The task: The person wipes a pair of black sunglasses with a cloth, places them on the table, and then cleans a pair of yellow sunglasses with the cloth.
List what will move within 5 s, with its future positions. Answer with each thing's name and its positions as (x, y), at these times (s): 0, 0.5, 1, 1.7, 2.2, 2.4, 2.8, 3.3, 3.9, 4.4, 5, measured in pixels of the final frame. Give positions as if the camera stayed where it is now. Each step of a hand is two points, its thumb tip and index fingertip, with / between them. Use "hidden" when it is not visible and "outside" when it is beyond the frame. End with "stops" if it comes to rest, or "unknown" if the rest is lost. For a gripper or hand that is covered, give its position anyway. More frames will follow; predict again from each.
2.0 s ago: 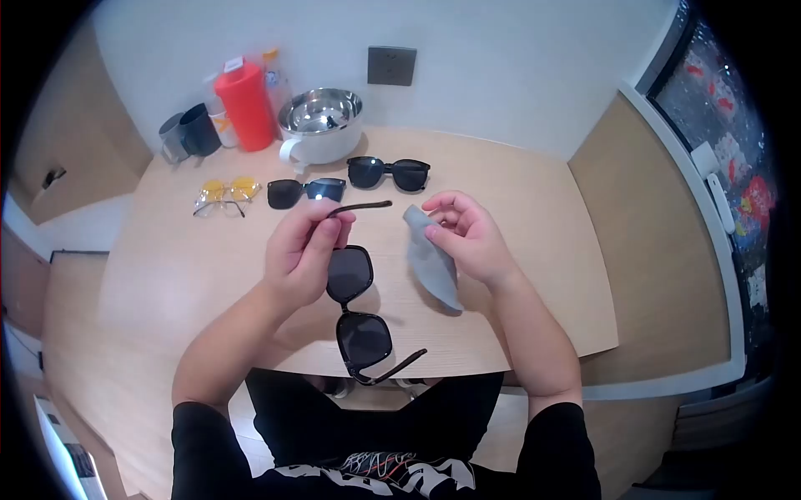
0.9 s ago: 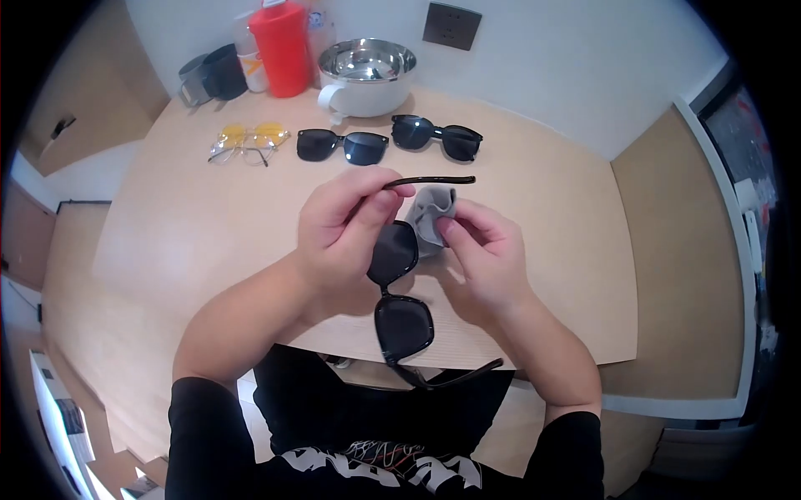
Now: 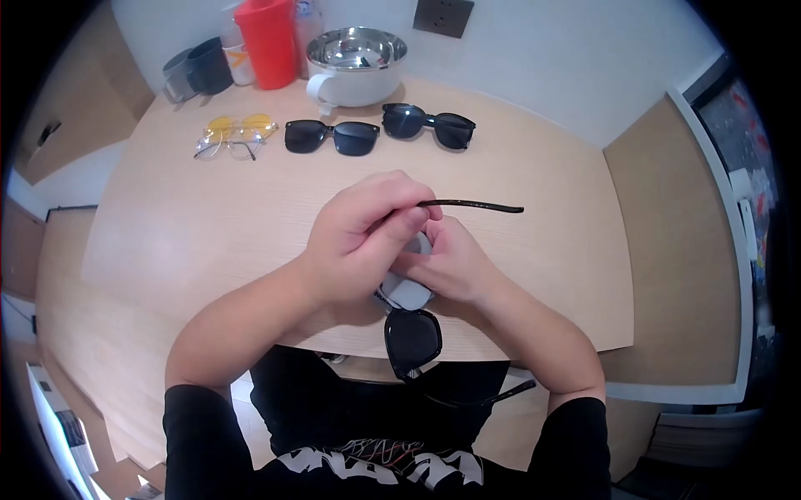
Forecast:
black square-frame sunglasses: (403, 317) (389, 319) (379, 322) (364, 285) (405, 297) (394, 310) (396, 309) (372, 308) (376, 316) (368, 308) (384, 321)
grey cleaning cloth: (408, 280) (403, 291) (399, 293) (417, 259) (410, 269) (409, 279) (403, 284) (413, 277) (399, 298) (407, 281) (397, 305)
left hand: (415, 217)/(434, 209) (418, 223)/(432, 223) (417, 229)/(431, 228) (393, 197)/(405, 193) (410, 214)/(423, 209) (412, 215)/(423, 209) (417, 228)/(427, 224) (407, 224)/(419, 216) (412, 238)/(426, 229) (393, 219)/(406, 216) (406, 259)/(424, 245)
right hand: (382, 254)/(377, 238) (385, 266)/(376, 241) (391, 258)/(377, 239) (425, 240)/(399, 234) (388, 247)/(383, 222) (385, 273)/(377, 238) (384, 245)/(371, 230) (394, 283)/(369, 236) (381, 258)/(368, 247) (388, 268)/(373, 247) (383, 264)/(385, 264)

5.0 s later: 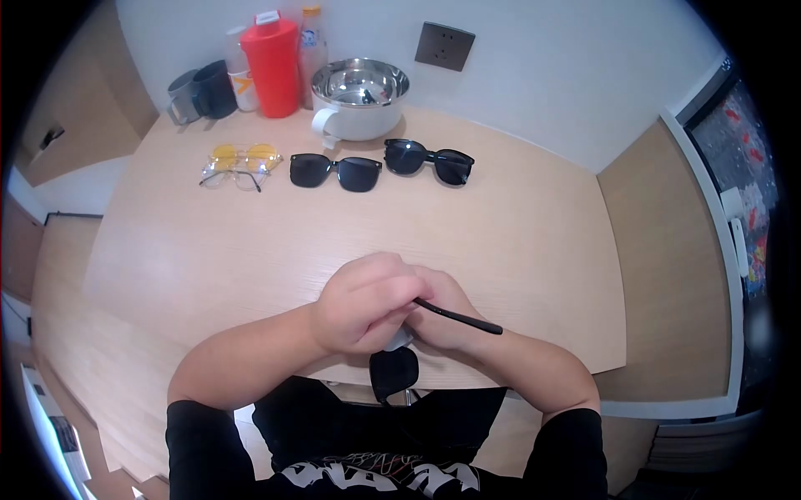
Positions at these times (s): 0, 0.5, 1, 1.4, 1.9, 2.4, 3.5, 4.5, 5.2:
black square-frame sunglasses: (390, 359) (387, 360) (403, 348) (410, 356) (388, 322) (367, 289) (363, 295) (356, 298) (346, 279)
grey cleaning cloth: (399, 339) (411, 331) (406, 320) (407, 333) (408, 302) (416, 298) (518, 288) (401, 329) (383, 288)
left hand: (410, 302)/(427, 292) (401, 302)/(421, 292) (402, 294)/(420, 280) (412, 294)/(427, 286) (382, 248)/(388, 239) (339, 206)/(349, 194) (347, 209)/(356, 202) (347, 210)/(350, 196) (329, 191)/(334, 180)
right hand: (386, 302)/(388, 301) (390, 306)/(385, 299) (393, 284)/(387, 277) (383, 300)/(391, 286) (402, 277)/(388, 274) (426, 289)/(391, 266) (541, 243)/(531, 244) (395, 320)/(386, 295) (406, 301)/(377, 270)

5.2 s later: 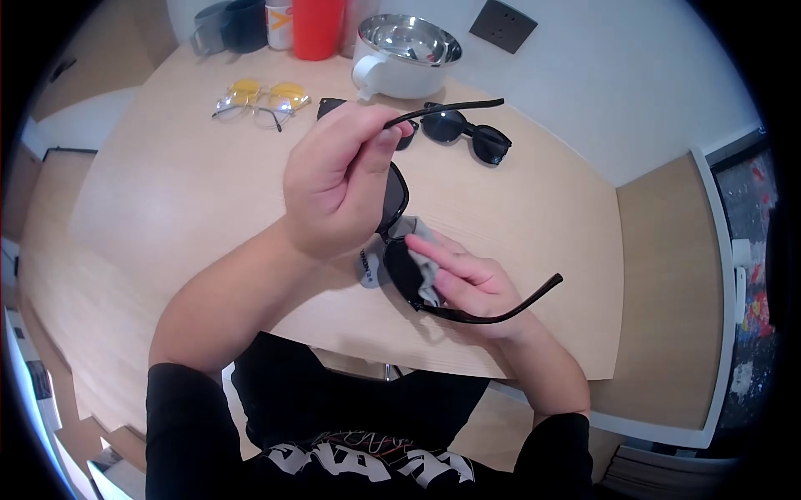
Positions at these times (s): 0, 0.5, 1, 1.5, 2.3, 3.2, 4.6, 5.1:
black square-frame sunglasses: (393, 240) (403, 253) (404, 258) (395, 258) (394, 240) (403, 248) (403, 247) (395, 268)
grey cleaning cloth: (416, 257) (402, 300) (407, 312) (408, 309) (440, 247) (402, 290) (407, 286) (410, 297)
left hand: (393, 133)/(401, 122) (423, 172)/(433, 163) (419, 177)/(429, 167) (410, 167)/(420, 158) (396, 134)/(407, 123) (420, 157)/(429, 144) (421, 165)/(429, 153) (415, 180)/(431, 162)
right hand: (439, 276)/(412, 236) (401, 290)/(402, 269) (399, 290)/(393, 283) (413, 311)/(396, 281) (461, 268)/(426, 250) (408, 284)/(400, 264) (396, 300)/(395, 269) (406, 315)/(392, 284)

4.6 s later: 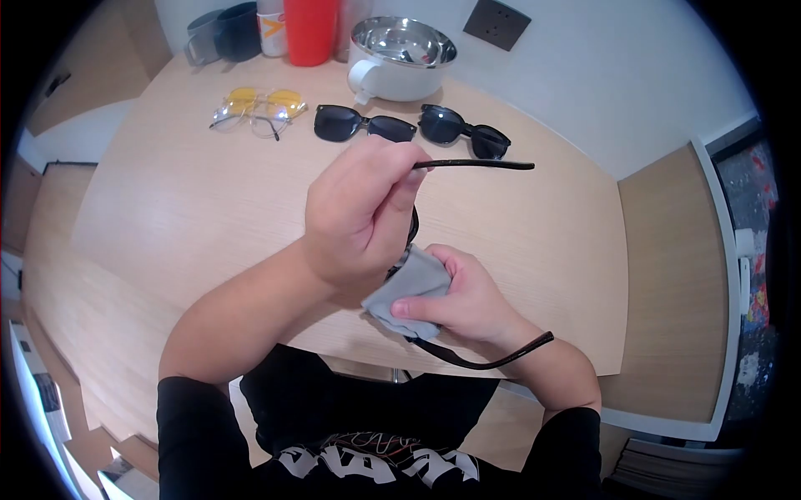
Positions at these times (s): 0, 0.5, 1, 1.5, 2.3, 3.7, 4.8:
black square-frame sunglasses: (403, 256) (395, 277) (414, 267) (391, 288) (395, 291) (385, 261) (364, 220)
grey cleaning cloth: (409, 291) (414, 302) (411, 309) (412, 305) (415, 309) (418, 282) (429, 272)
left hand: (418, 172)/(425, 160) (412, 188)/(428, 170) (418, 208)/(441, 189) (412, 206)/(438, 187) (412, 209)/(438, 190) (388, 156)/(403, 144) (335, 102)/(343, 96)
right hand: (399, 306)/(398, 275) (410, 320)/(395, 290) (401, 304)/(396, 295) (404, 326)/(394, 295) (409, 334)/(392, 295) (423, 289)/(399, 257) (437, 286)/(427, 243)

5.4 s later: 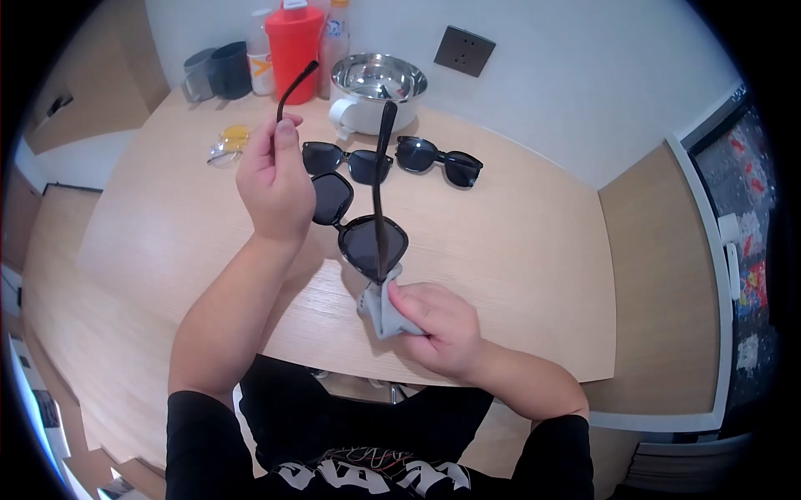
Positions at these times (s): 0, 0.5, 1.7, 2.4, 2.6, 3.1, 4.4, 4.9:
black square-frame sunglasses: (343, 226) (348, 223) (400, 238) (409, 251) (407, 252) (398, 249) (411, 256) (409, 257)
grey cleaning cloth: (386, 309) (415, 270) (492, 230) stops
left hand: (286, 122)/(298, 122) (290, 124)/(302, 120) (368, 172)/(375, 163) (396, 261)/(410, 252) (391, 259)/(410, 245) (378, 257)/(387, 249) (394, 257)/(403, 252) (393, 268)/(411, 252)
right hand: (403, 319)/(387, 286) (421, 285)/(413, 245) (446, 269)/(445, 231) (462, 263)/(470, 244) (436, 276)/(430, 258) (436, 270)/(427, 254) (426, 272)/(434, 259) (438, 271)/(436, 256)

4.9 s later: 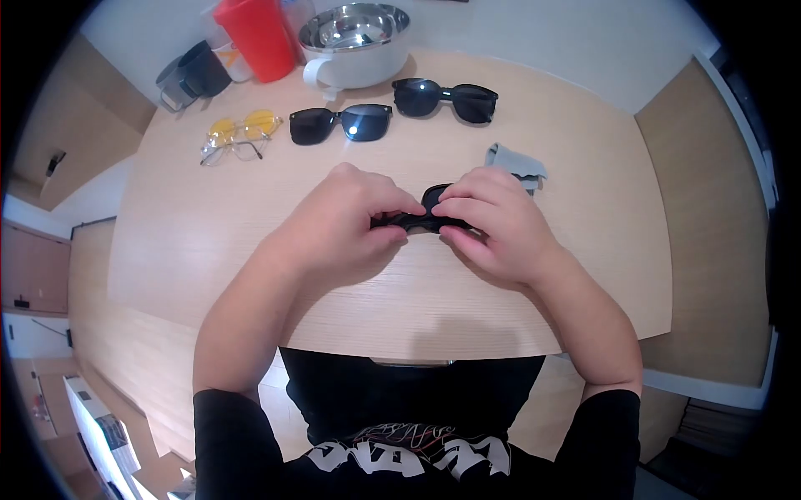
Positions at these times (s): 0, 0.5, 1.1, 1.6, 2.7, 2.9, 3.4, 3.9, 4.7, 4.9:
black square-frame sunglasses: (418, 219) (417, 218) (410, 225) (403, 234) (412, 219) (414, 200) (417, 185) stops
grey cleaning cloth: (516, 170) (516, 170) (516, 170) (516, 170) (516, 170) (516, 170) (516, 170) (511, 191) (564, 194) (564, 194)
left hand: (401, 234)/(419, 212) (393, 229)/(403, 216) (393, 234)/(389, 231) (385, 232)/(383, 238) (384, 239)/(392, 219) (382, 205)/(388, 187) (361, 132)/(370, 150) (362, 182)/(374, 164) (319, 136)/(332, 124) (324, 137)/(333, 126)
right hand: (457, 230)/(451, 212) (454, 229)/(446, 218) (447, 234)/(444, 225) (442, 240)/(437, 231) (442, 229)/(442, 216) (455, 204)/(456, 175) (476, 182)/(476, 169) (527, 174)/(520, 166) (467, 199)/(466, 168) (441, 215)/(432, 182)

